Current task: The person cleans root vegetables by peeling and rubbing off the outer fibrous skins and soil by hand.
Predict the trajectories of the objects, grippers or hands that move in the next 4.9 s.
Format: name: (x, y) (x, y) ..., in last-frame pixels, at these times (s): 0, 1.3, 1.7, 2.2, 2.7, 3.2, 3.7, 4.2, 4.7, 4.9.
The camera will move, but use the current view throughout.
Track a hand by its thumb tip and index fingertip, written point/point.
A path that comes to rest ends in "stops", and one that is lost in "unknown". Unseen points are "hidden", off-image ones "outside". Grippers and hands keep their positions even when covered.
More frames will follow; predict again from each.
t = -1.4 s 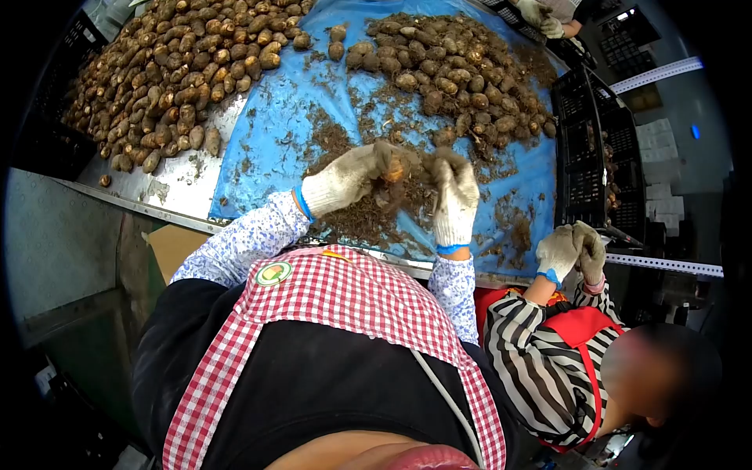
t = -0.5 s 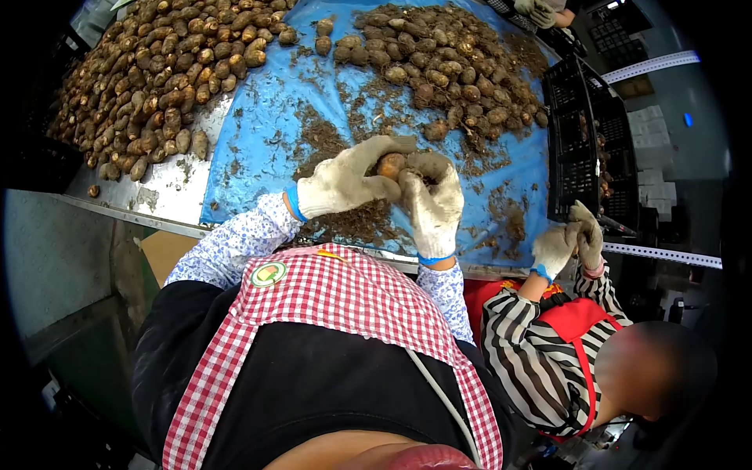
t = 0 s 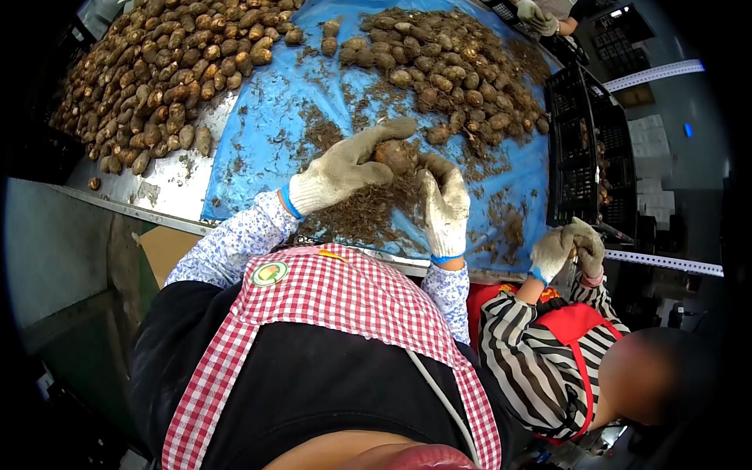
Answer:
round brown taro root: (396, 156) (394, 154) (395, 155) (415, 151) (422, 152) (417, 153) (416, 156) (411, 161) (383, 143) (382, 149)
left hand: (399, 178)/(408, 127) (375, 138)/(405, 139) (390, 156)/(408, 135) (405, 149)/(423, 136) (400, 163)/(429, 148) (403, 164)/(425, 150) (412, 146)/(424, 135) (401, 170)/(418, 144) (373, 122)/(407, 140) (373, 122)/(408, 147)
right hand: (423, 175)/(430, 157) (432, 167)/(439, 164) (397, 176)/(418, 145) (406, 165)/(428, 143) (421, 169)/(434, 141) (416, 168)/(429, 141) (399, 169)/(423, 140) (402, 166)/(417, 145) (433, 165)/(435, 161) (420, 168)/(424, 162)

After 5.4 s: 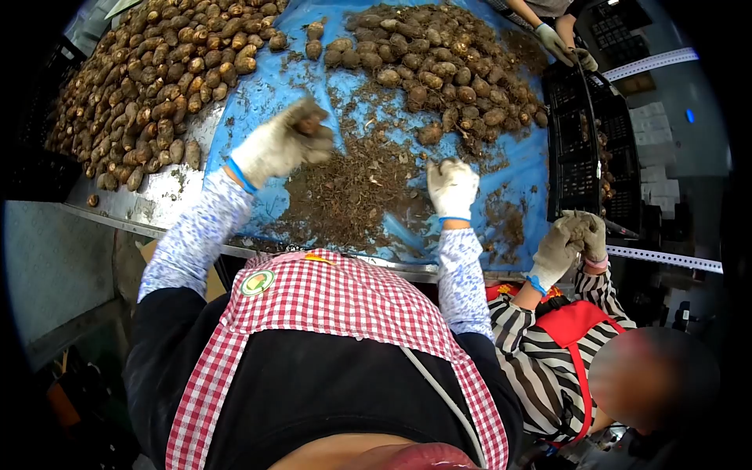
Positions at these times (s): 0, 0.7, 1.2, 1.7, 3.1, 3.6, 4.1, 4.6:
oval hairy taro root: (429, 134) (406, 136) (389, 149) (367, 165) (377, 172) (368, 167) (371, 184) (375, 203)
left hand: (303, 102)/(323, 120) (358, 98)/(363, 105) (388, 152)/(392, 121) (367, 132)/(382, 137) (357, 142)/(381, 150) (351, 138)/(376, 146) (359, 150)/(385, 157) (382, 205)/(394, 160)
right hand: (428, 165)/(439, 174) (401, 140)/(415, 120) (399, 146)/(394, 136) (396, 167)/(398, 153) (405, 184)/(414, 181) (402, 183)/(408, 186) (395, 187)/(404, 191) (400, 193)/(400, 178)

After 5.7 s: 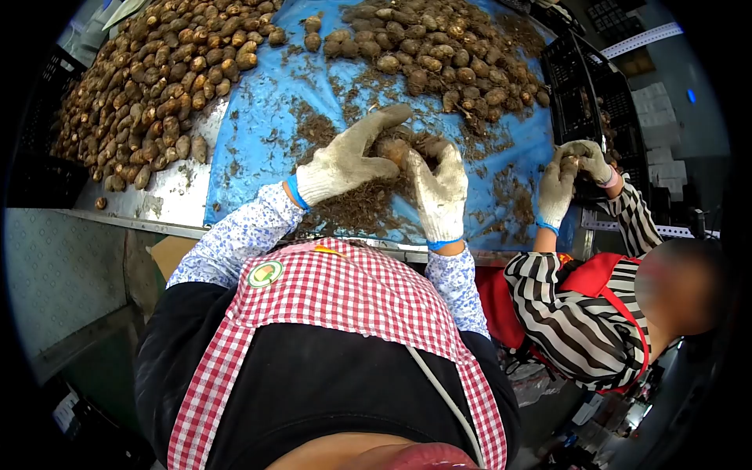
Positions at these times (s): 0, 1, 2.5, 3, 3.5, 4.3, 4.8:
oval hairy taro root: (394, 153) (394, 149) (396, 148) (395, 149) (387, 170) (406, 164) (288, 89)
left hand: (402, 177)/(403, 111) (396, 151)/(404, 136) (395, 146)/(404, 130) (383, 143)/(387, 132) (374, 130)/(381, 129) (401, 153)/(403, 150) (274, 78)/(289, 76)
right hand: (411, 154)/(420, 144) (402, 167)/(405, 145) (403, 161)/(426, 129) (417, 161)/(426, 170) (389, 177)/(421, 133) (401, 175)/(431, 134) (445, 139)/(450, 154)

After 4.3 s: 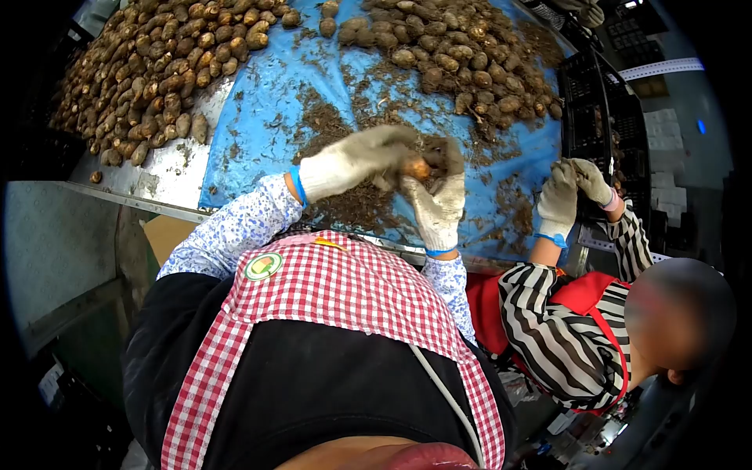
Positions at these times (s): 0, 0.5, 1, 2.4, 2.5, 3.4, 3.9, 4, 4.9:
oval hairy taro root: (414, 167) (298, 74) hidden hidden hidden hidden hidden hidden hidden
small elongated taro root: (463, 102) (463, 102) (464, 97) hidden hidden (383, 119) (384, 122) (390, 125) (402, 144)
left hand: (410, 155)/(411, 151) (284, 63)/(300, 61) (277, 23)/(298, 23) (381, 158)/(400, 134) (363, 135)/(363, 120) (359, 111)/(382, 88) (368, 108)/(394, 100) (381, 115)/(394, 101) (389, 132)/(403, 130)
right hand: (407, 177)/(442, 138) (454, 142)/(457, 158) (453, 103)/(481, 98) (378, 150)/(365, 162) (364, 143)/(363, 138) (377, 131)/(371, 123) (399, 135)/(402, 120) (397, 134)/(402, 135) (393, 159)/(414, 129)

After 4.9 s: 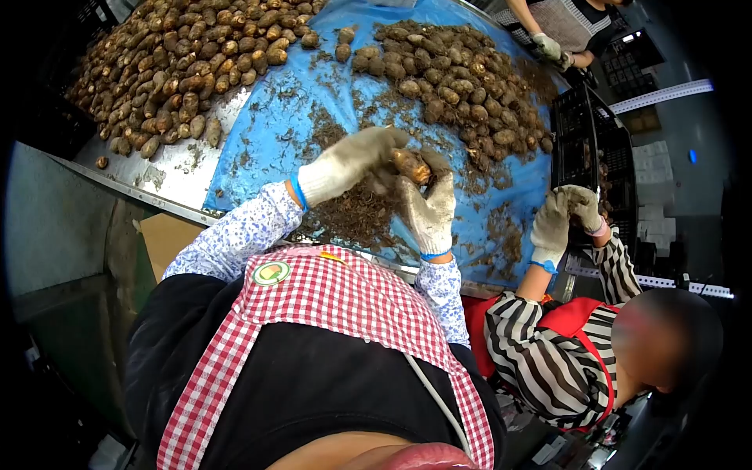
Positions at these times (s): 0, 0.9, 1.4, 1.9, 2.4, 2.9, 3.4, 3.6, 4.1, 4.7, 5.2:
small elongated taro root: (410, 166) (402, 164) (361, 147) hidden hidden hidden hidden hidden hidden hidden hidden
taro root with pointed white tip: hidden hidden hidden (455, 115) (418, 117) (418, 120) (417, 146) (409, 142) (413, 154) (407, 151) (402, 136)
left hand: (400, 154)/(410, 154) (389, 156)/(392, 144) (364, 140)/(366, 133) (321, 81)/(334, 81) (387, 102)/(393, 106) (407, 117)/(406, 113) (410, 116)/(407, 118) (395, 117)/(403, 126) (417, 166)/(419, 146) (404, 166)/(403, 128) (392, 140)/(400, 117)
right hand: (400, 180)/(421, 154) (391, 177)/(401, 161) (411, 183)/(418, 185) (445, 120)/(461, 112) (411, 121)/(422, 100) (426, 124)/(441, 102) (440, 146)/(407, 143) (435, 147)/(406, 141) (427, 145)/(403, 141) (424, 159)/(409, 151) (431, 157)/(430, 146)

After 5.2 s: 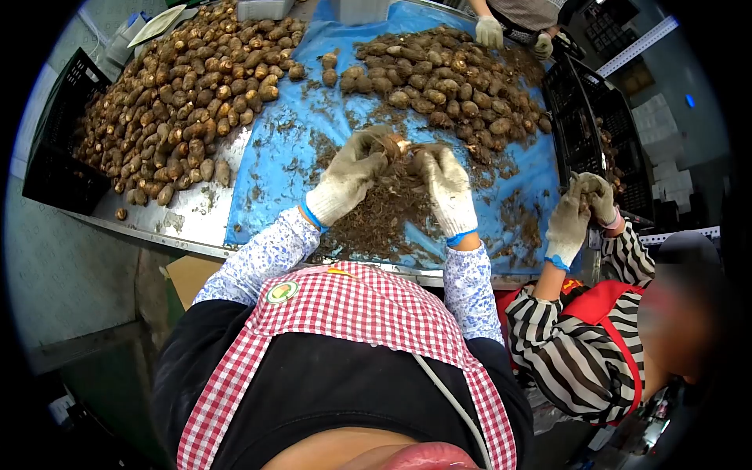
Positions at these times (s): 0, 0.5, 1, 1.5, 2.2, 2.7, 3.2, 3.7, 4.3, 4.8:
taro root with pointed white tip: (391, 147) (393, 150) (386, 162) (394, 164) (393, 184) (395, 186) (405, 172) (384, 159) (381, 160) (378, 163)
left hand: (382, 153)/(385, 129) (375, 166)/(384, 140) (381, 183)/(387, 153) (382, 163)/(391, 151) (391, 155)/(401, 168) (381, 153)/(396, 154) (386, 160)/(392, 148) (366, 158)/(386, 152) (359, 153)/(386, 154) (359, 153)/(385, 156)
right hand: (422, 161)/(420, 151) (417, 164)/(419, 157) (418, 167)/(421, 156) (421, 178)/(421, 169) (420, 162)/(421, 163) (410, 184)/(414, 179) (395, 179)/(389, 175) (403, 180)/(412, 171) (412, 176)/(418, 170) (420, 175)/(422, 174)

